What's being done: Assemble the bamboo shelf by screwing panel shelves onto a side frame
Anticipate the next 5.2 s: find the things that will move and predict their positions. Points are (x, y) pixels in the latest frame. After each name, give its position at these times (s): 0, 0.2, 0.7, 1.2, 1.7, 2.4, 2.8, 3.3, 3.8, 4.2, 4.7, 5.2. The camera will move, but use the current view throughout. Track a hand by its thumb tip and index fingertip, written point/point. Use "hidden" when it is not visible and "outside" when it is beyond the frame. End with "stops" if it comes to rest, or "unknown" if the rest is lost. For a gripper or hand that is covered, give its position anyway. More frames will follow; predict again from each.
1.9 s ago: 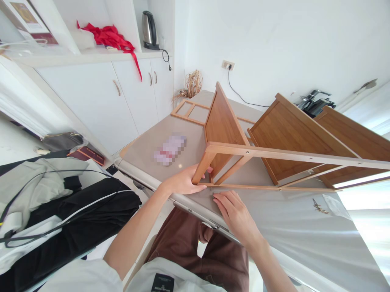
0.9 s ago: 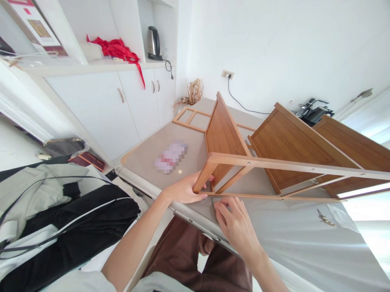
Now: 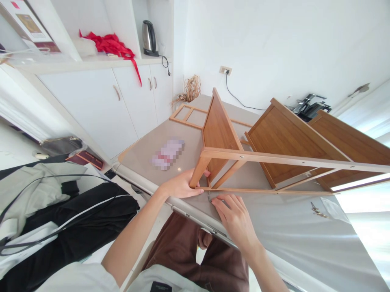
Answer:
small metal hex key: (210, 200) (211, 201) (210, 200) (211, 198) (211, 199) (212, 197) (211, 198) (212, 199) (214, 197) (207, 199) (218, 197) (218, 199)
left hand: (204, 192)/(209, 176) (204, 193)/(209, 176) (203, 192)/(209, 175) (202, 192)/(209, 176) (203, 192)/(208, 175) (203, 191)/(209, 176) (203, 192)/(209, 175) (204, 192)/(209, 175) (206, 191)/(213, 173) (209, 191)/(215, 173) (208, 193)/(216, 174) (209, 191)/(218, 173)
right hand: (219, 204)/(213, 204) (220, 206)/(212, 204) (221, 204)/(212, 202) (220, 204)/(212, 200) (220, 203)/(212, 201) (220, 201)/(213, 200) (217, 201)/(212, 200) (218, 201)/(214, 200) (220, 206)/(212, 200) (215, 202)/(211, 197) (217, 199)/(219, 195) (217, 202)/(220, 199)

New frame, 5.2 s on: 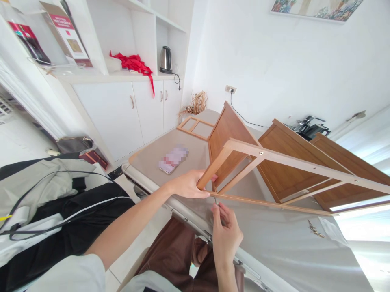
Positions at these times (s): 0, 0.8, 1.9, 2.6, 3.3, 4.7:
small metal hex key: (217, 205) (209, 201) (208, 205) (214, 203) (216, 206) (223, 210)
right hand: (216, 208)/(218, 206) (213, 204)/(216, 204) (215, 202)/(217, 203) (215, 206)/(214, 204) (215, 209)/(214, 210) (227, 217)/(221, 214)

